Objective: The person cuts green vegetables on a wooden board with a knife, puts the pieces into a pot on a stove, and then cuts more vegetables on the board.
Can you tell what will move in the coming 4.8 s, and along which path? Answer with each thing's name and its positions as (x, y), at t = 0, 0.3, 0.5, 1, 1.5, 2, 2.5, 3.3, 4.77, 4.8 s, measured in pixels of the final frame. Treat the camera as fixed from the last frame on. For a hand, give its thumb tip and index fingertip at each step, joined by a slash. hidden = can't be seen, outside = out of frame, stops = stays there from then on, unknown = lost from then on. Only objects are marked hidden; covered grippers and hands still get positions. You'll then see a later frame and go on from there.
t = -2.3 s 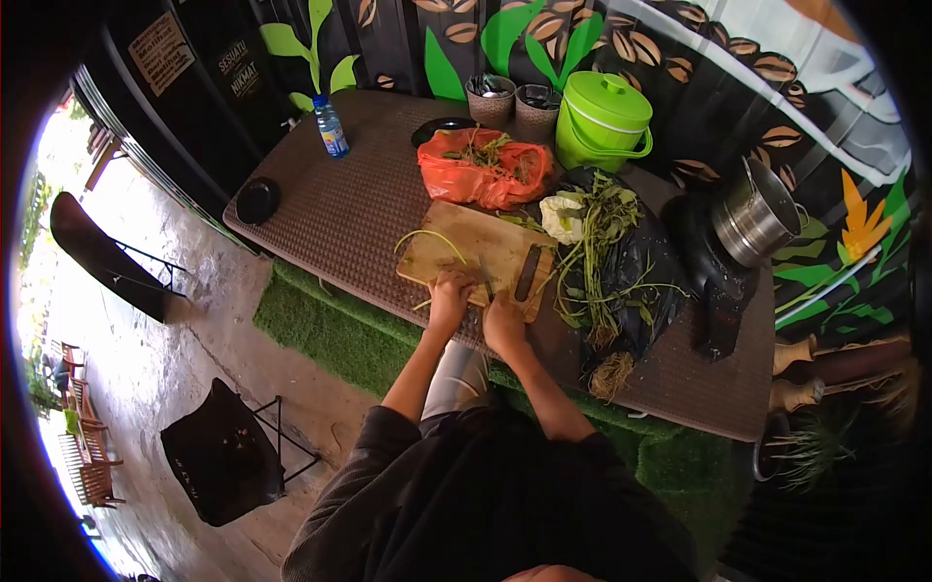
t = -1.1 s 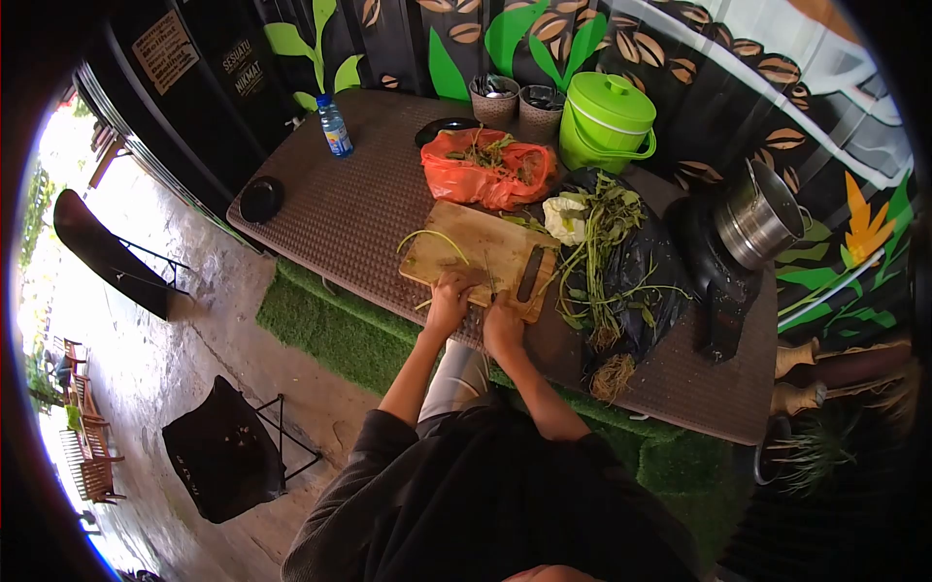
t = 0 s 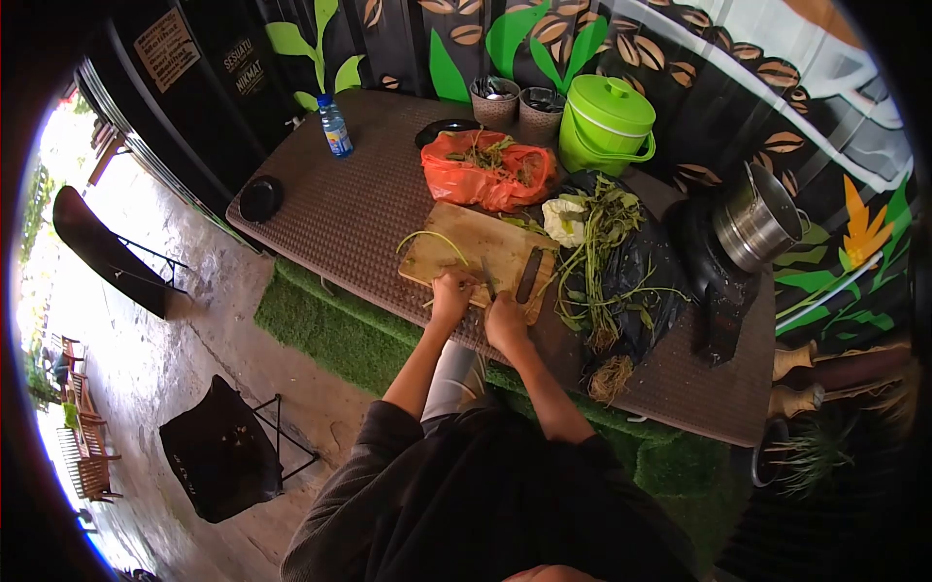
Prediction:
thin green vegetable stem: (435, 300) (434, 302) (433, 302) (433, 302) (434, 300) (434, 299) (466, 287) stops

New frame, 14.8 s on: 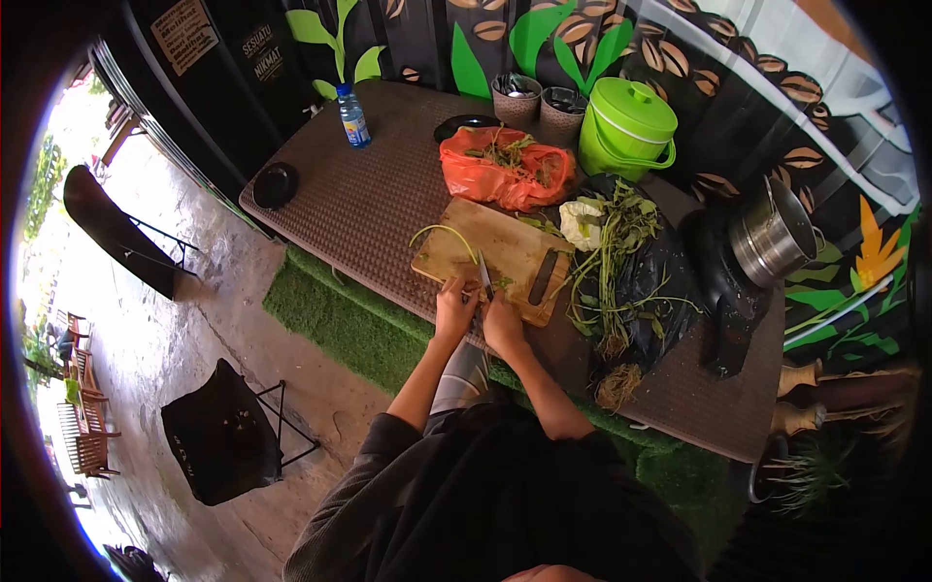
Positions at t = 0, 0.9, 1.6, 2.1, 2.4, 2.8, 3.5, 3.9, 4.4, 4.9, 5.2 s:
long curved green vegetable stem: (447, 227) (447, 227) (447, 227) (447, 227) (447, 227) (446, 226) (432, 262) (430, 301) (430, 309) stops
left hand: (476, 286)/(472, 278) (458, 268)/(459, 259) (427, 255)/(426, 250) (505, 154)/(502, 147) (483, 156)/(484, 147) (469, 235)/(479, 225) (456, 257)/(457, 249) (478, 283)/(477, 276) stops

